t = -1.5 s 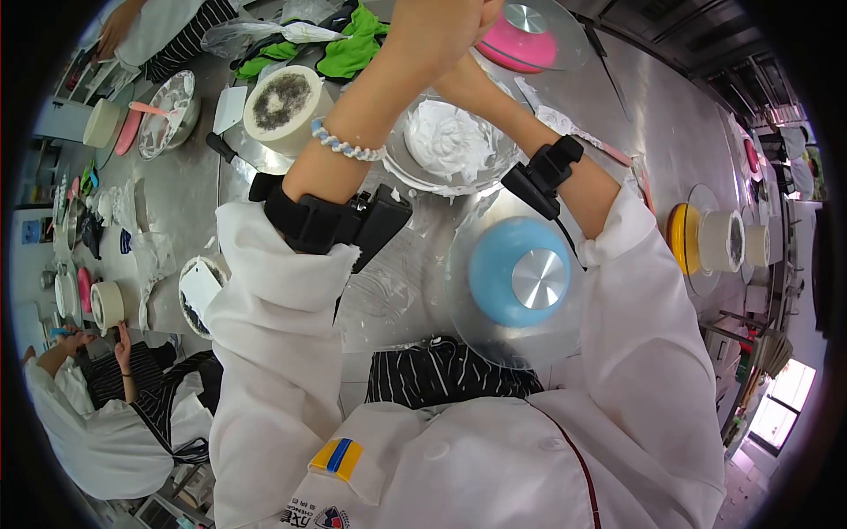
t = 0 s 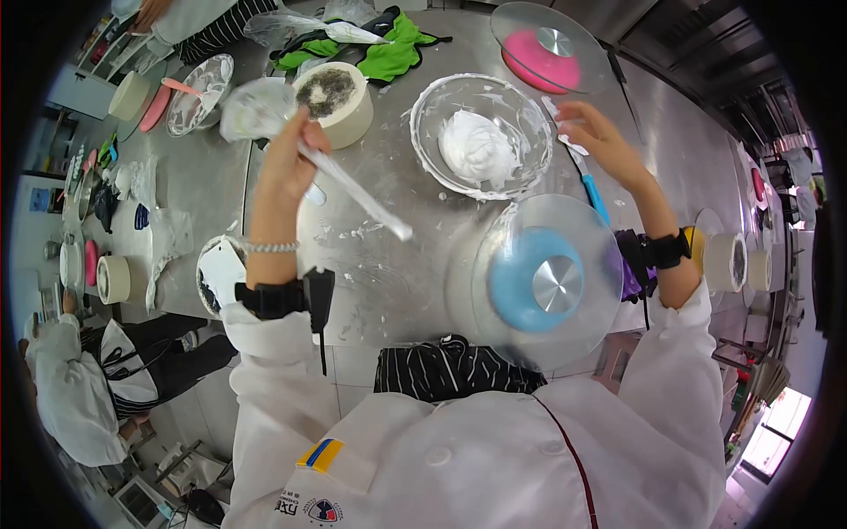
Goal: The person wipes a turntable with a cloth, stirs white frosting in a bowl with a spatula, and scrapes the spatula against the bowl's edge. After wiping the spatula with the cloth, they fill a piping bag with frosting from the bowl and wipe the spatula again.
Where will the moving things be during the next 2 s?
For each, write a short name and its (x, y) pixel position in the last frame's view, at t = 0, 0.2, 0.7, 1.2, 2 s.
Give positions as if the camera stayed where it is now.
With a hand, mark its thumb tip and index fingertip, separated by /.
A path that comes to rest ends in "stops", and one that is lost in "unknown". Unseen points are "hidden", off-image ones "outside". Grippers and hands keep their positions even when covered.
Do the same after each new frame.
metal bowl of white frosting: (480, 138) (480, 138) (488, 129) (505, 108) (474, 97)
clear plastic piping bag: (315, 156) (365, 196) (418, 180) stops
left hand: (307, 107)/(303, 122) (370, 165)/(366, 171) (401, 141)/(415, 149) (414, 123)/(425, 134) (399, 106)/(402, 109)
right hand: (565, 127)/(558, 108) (577, 127)/(569, 133) (570, 99)/(549, 118) (584, 81)/(561, 96) (529, 77)/(522, 89)

